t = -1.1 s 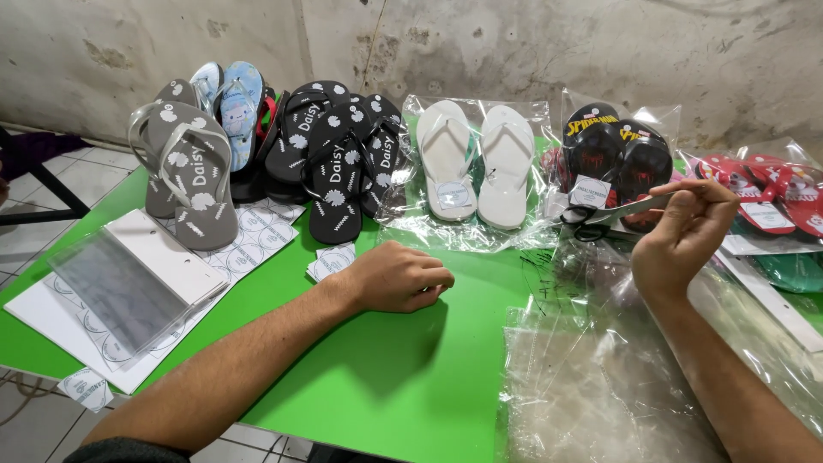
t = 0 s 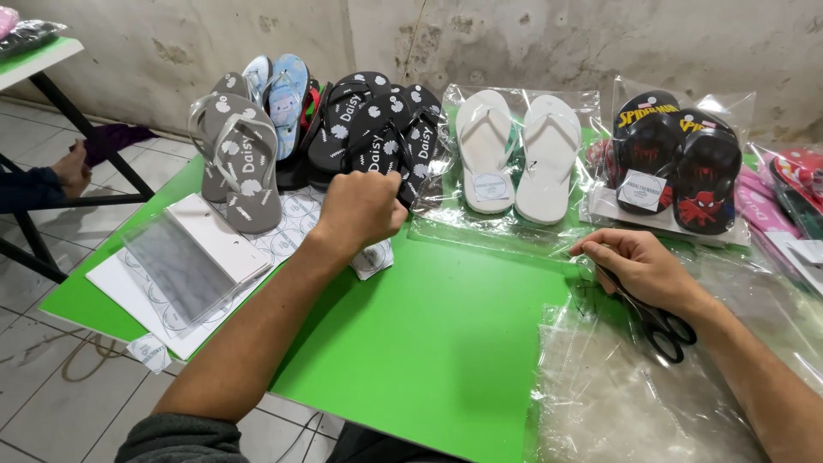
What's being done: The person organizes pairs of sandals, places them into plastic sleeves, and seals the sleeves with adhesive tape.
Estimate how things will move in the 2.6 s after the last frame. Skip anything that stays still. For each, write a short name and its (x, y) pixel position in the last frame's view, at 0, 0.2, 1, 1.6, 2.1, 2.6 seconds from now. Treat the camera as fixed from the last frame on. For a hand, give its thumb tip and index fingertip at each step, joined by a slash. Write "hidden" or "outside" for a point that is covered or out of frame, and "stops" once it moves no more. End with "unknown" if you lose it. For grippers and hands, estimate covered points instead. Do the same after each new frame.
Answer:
white sheet of printed labels: (288, 224) (288, 224) (285, 235) (277, 224) (274, 214) (507, 226)
grey Daisy flip-flop: (244, 165) (244, 165) (244, 165) (257, 170) (260, 161) (290, 176)
left hand: (387, 203)/(380, 203) (341, 219)/(340, 209) (333, 230)/(329, 200) (336, 199)/(336, 179) (329, 146)/(320, 132) (481, 283)/(477, 291)

